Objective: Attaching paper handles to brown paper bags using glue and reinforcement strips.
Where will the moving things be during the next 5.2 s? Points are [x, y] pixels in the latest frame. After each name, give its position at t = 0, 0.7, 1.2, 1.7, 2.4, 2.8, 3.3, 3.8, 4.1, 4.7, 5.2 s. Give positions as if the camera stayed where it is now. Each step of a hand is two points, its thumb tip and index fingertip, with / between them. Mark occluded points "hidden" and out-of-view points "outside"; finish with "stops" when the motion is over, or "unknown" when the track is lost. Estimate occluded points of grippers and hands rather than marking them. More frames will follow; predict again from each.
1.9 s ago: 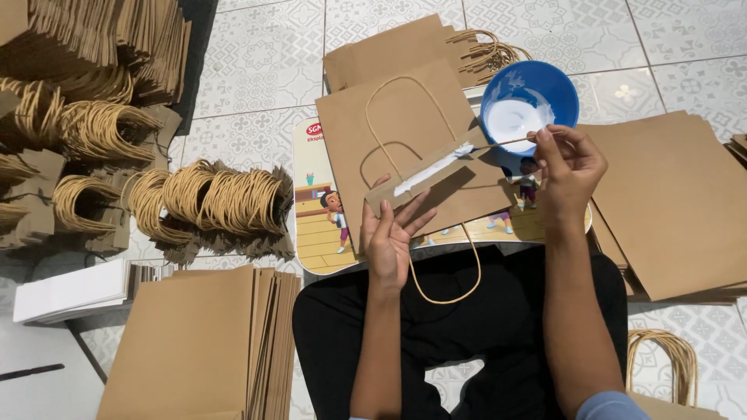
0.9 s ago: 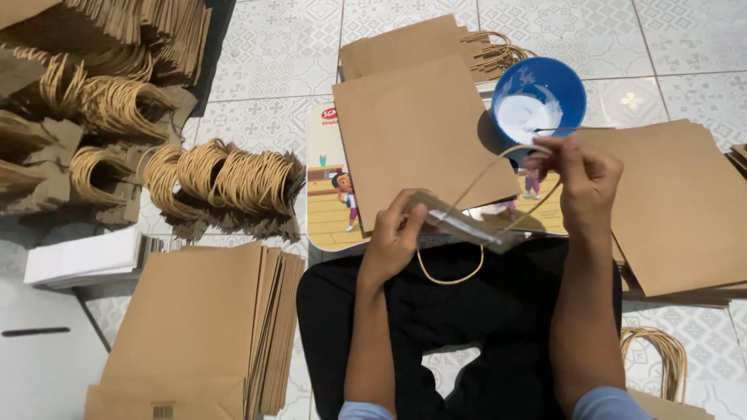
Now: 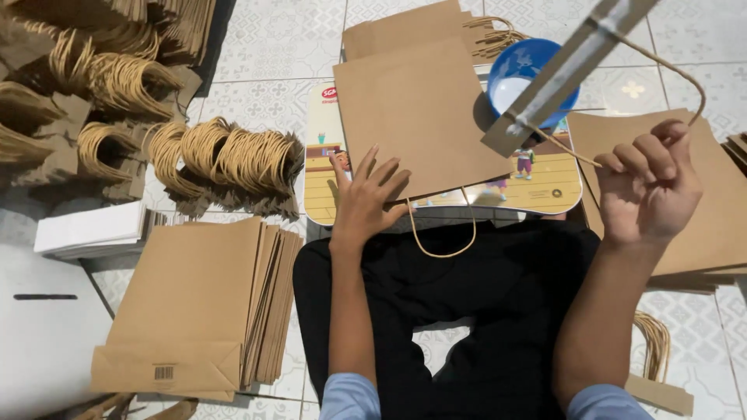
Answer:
brown paper bag: [418, 119] [402, 111] [390, 110] [391, 104] stops
twisted paper handle with reinforcement strip: [601, 87] [597, 164] [433, 222] [433, 189] [425, 193] [423, 199] [424, 203] stops
left hand: [410, 208]/[408, 175] [365, 150]/[373, 136] [358, 160]/[368, 145] [381, 158]/[381, 143] [383, 172]/[388, 166] [381, 169]/[386, 164] [382, 171]/[386, 167] [382, 172]/[385, 166] [381, 171]/[385, 166] [382, 173]/[385, 167] [385, 177]/[384, 170]
right hand: [687, 132]/[684, 130] [689, 264]/[681, 281] [507, 280]/[487, 278] [482, 251]/[456, 241] [452, 238]/[445, 242] [448, 244]/[445, 249] [447, 246]/[447, 252] [441, 250]/[443, 250] [442, 251]/[444, 250] [442, 254]/[443, 250] [468, 215]/[461, 207]

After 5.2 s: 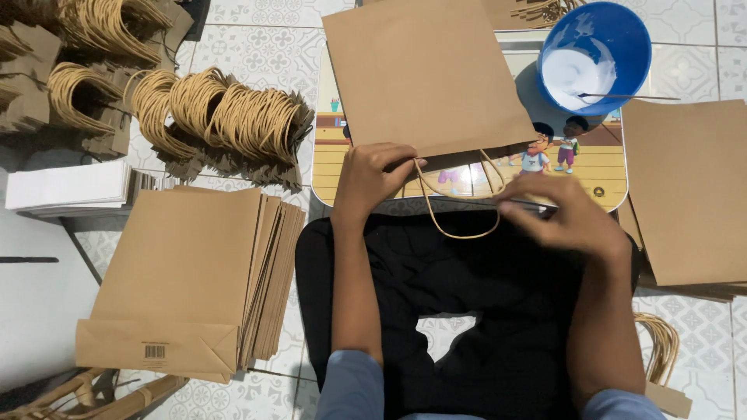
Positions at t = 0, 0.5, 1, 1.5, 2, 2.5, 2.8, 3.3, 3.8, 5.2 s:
twisted paper handle with reinforcement strip: [459, 198] [461, 198] [460, 200] [459, 201] [454, 205] [461, 198] [463, 198] [461, 198] [461, 200] [435, 195]
left hand: [415, 161]/[415, 154] [413, 160]/[417, 153] [415, 160]/[417, 154] [417, 181]/[419, 165] [414, 183]/[422, 171] [407, 154]/[417, 148] [409, 153]/[419, 148] [409, 152]/[418, 149] [409, 153]/[418, 149] [405, 176]/[406, 147]
right hand: [506, 210]/[499, 200] [491, 190]/[498, 183] [488, 191]/[495, 182] [507, 178]/[504, 174] [474, 183]/[482, 168] [493, 179]/[501, 164] [485, 182]/[493, 168] [489, 181]/[491, 169] [489, 182]/[493, 169] [467, 153]/[461, 134]

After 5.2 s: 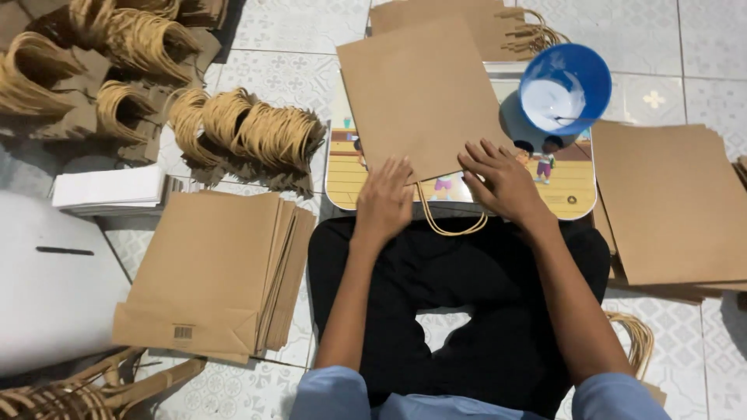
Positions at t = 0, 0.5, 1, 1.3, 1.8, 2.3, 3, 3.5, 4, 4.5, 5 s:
brown paper bag: [423, 103] [434, 93] [436, 96] [436, 96] [438, 96] [432, 95] [441, 91] [440, 95] [442, 95] [443, 92] [442, 99]
left hand: [410, 194]/[412, 169] [411, 200]/[416, 157] [409, 180]/[412, 150] [410, 179]/[412, 149] [408, 181]/[410, 150] [407, 175]/[412, 156] [421, 192]/[415, 156] [419, 179]/[415, 152] [417, 178]/[414, 151] [451, 188]/[446, 162] [449, 187]/[444, 161]
right hand: [464, 177]/[459, 160] [444, 209]/[424, 164] [443, 192]/[420, 164] [439, 187]/[420, 152] [436, 180]/[424, 150] [435, 190]/[417, 158] [431, 194]/[422, 159] [428, 199]/[420, 163] [455, 201]/[449, 162] [462, 198]/[457, 160] [476, 195]/[477, 157]

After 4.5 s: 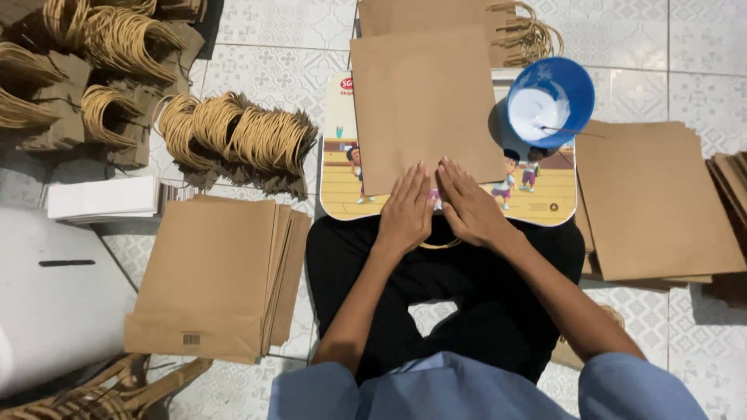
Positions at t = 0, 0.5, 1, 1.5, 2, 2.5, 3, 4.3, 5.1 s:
left hand: [433, 202]/[429, 177] [432, 201]/[426, 176] [453, 205]/[457, 173] [446, 205]/[452, 177] [446, 205]/[452, 176] [450, 206]/[456, 174] [443, 205]/[450, 171] [392, 214]/[392, 174] [387, 203]/[398, 171]
right hand: [444, 210]/[439, 173] [456, 207]/[457, 171] [455, 205]/[457, 171] [470, 204]/[481, 170] [455, 207]/[465, 172] [451, 208]/[459, 176] [449, 199]/[456, 170] [443, 204]/[450, 170] [449, 201]/[458, 170]

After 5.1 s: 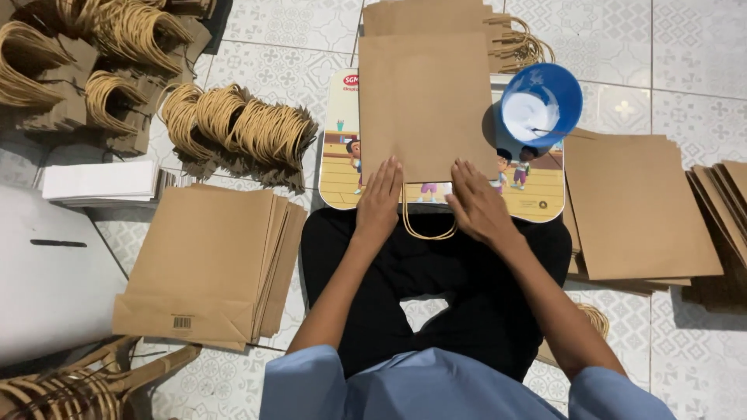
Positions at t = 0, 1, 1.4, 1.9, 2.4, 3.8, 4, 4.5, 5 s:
brown paper bag: [426, 108] [425, 106] [423, 110] [424, 108] [426, 109] [423, 108] [426, 110] [427, 114] [433, 134]
twisted paper handle with reinforcement strip: [430, 216] [430, 216] [430, 216] [430, 216] [430, 216] [430, 216] [430, 216] [430, 216] [439, 249]
left hand: [388, 197]/[401, 165] [391, 193]/[400, 164] [395, 193]/[399, 163] [395, 193]/[400, 165] [391, 196]/[403, 165] [401, 192]/[404, 166] [394, 193]/[402, 166] [395, 202]/[403, 171] [396, 234]/[399, 202]
right hand: [449, 196]/[458, 166] [468, 197]/[479, 170] [393, 194]/[405, 162] [393, 198]/[408, 166] [420, 200]/[432, 172] [407, 205]/[421, 169] [421, 203]/[443, 169] [426, 201]/[440, 173] [489, 205]/[500, 192]

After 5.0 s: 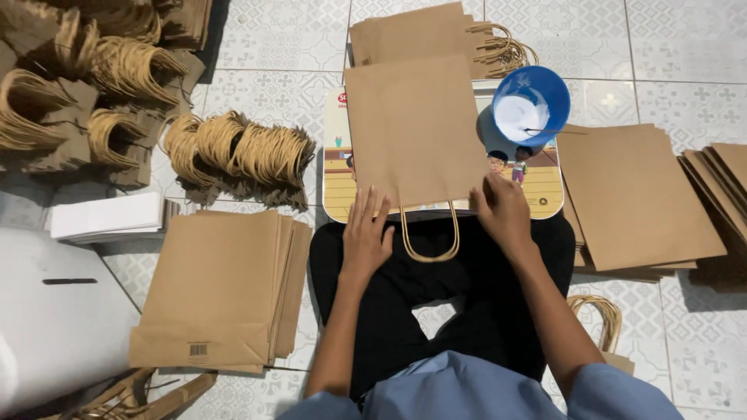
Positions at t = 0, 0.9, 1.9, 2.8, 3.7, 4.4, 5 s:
brown paper bag: [414, 132] [408, 173] [415, 139] [376, 194] [377, 206] [419, 45] outside
twisted paper handle with reinforcement strip: [430, 232] [439, 281] [520, 227] [470, 178] [483, 191] [539, 14] outside
left hand: [390, 231]/[389, 200] [348, 184]/[336, 162] [313, 106]/[314, 91] [306, 227]/[297, 212] [312, 264]/[303, 251] [343, 101]/[328, 94] [362, 49]/[323, 38]
right hand: [475, 194]/[484, 181] [484, 207]/[491, 190] [538, 192]/[540, 165] [446, 243]/[444, 246] [451, 246]/[458, 237] [499, 92]/[503, 89] [498, 21]/[502, 27]

